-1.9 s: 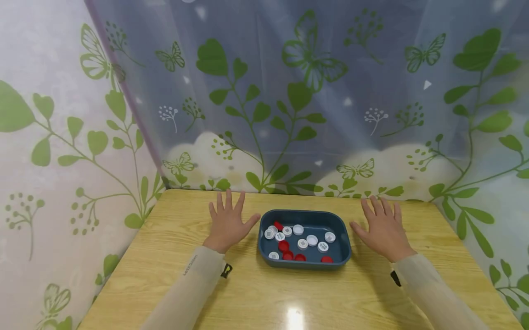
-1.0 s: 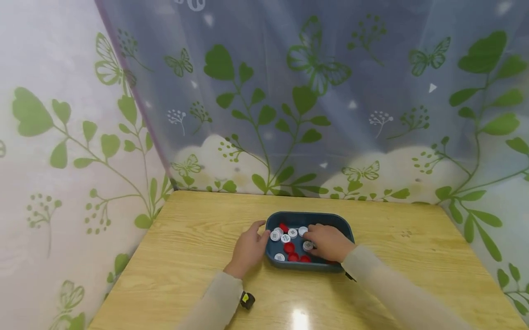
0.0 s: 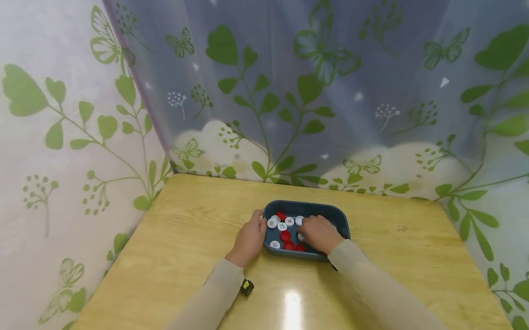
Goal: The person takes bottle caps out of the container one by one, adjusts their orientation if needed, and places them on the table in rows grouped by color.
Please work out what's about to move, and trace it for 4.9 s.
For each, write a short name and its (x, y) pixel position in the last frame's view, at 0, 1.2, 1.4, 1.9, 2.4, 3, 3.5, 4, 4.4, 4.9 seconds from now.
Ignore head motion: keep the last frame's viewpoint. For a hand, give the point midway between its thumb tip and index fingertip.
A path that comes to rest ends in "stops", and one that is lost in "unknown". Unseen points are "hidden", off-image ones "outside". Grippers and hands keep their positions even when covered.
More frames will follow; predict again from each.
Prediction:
white bottle cap with small grey code: (301, 237) (298, 218) (281, 247) (273, 277) stops
right hand: (301, 234) (292, 219) (279, 244) (272, 272) (269, 270) (270, 269) (293, 228) (320, 226) (320, 233) (315, 232)

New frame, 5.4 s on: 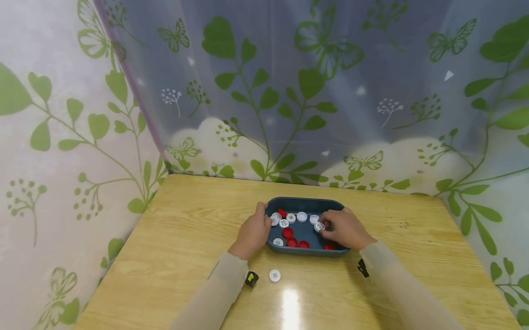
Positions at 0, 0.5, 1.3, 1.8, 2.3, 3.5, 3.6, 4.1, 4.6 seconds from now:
white bottle cap with blue lettering: (319, 226) (319, 226) (299, 264) (295, 275) stops
plain white bottle cap: (314, 219) (314, 219) (314, 219) (314, 219) (314, 219) (314, 220) (314, 219) (314, 220) (314, 234)
right hand: (316, 226) (317, 225) (298, 259) (293, 272) (290, 272) (310, 217) (310, 219) (309, 220) (308, 230)

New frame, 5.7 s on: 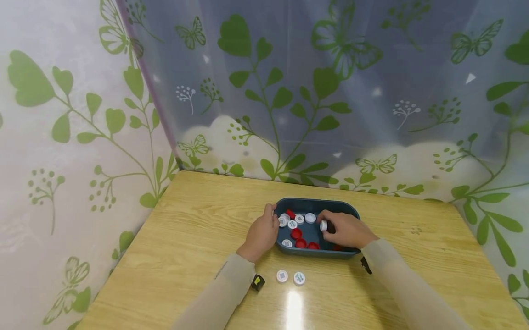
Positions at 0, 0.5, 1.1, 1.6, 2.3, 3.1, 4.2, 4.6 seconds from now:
plain white bottle cap: (323, 225) (321, 227) (318, 229) (323, 261) (320, 280) stops
right hand: (318, 225) (316, 225) (315, 227) (322, 257) (317, 276) (320, 267) (333, 230) (329, 229)

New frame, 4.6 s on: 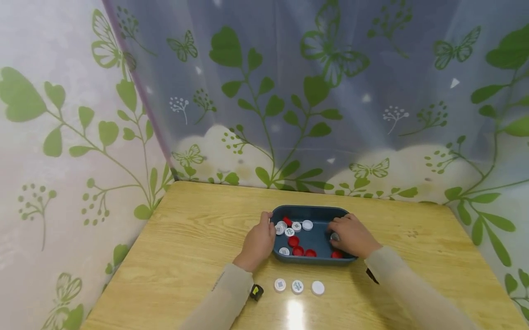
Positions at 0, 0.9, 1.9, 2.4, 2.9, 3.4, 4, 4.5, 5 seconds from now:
white bottle cap with small grey code: (335, 237) (332, 235) (332, 228) (338, 228) (346, 227) (341, 292) stops
right hand: (326, 234) (325, 233) (324, 227) (323, 223) (334, 227) (334, 286) stops

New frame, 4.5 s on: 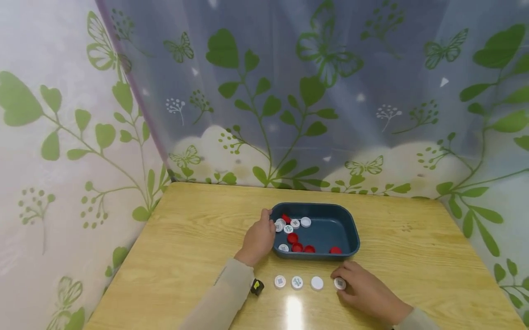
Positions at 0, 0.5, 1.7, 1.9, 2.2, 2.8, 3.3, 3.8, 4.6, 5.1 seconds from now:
white bottle cap with green logo: (306, 222) (306, 222) (306, 222) (307, 224) (310, 231) (333, 228) (337, 242) (336, 239) (337, 242) (337, 243)
right hand: (331, 279) (330, 280) (305, 223) (304, 226) (306, 229) (328, 230) (328, 240) (327, 234) (328, 240) (329, 241)

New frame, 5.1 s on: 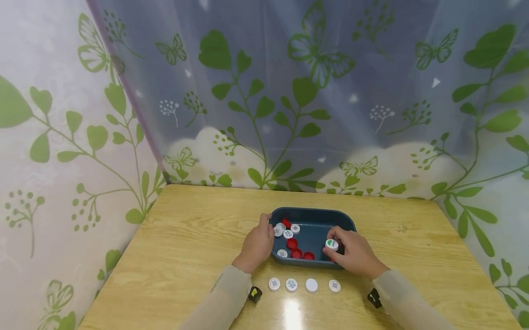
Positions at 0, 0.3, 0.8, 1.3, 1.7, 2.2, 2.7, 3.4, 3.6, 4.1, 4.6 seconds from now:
white bottle cap with green logo: (331, 245) (333, 244) (334, 244) (360, 280) (358, 287) (359, 288) (357, 288) (356, 291) (356, 291) (356, 291) hidden
right hand: (323, 242) (322, 241) (324, 241) (348, 275) (347, 285) (347, 284) (346, 283) (311, 223) (295, 230) (286, 251) (284, 249)

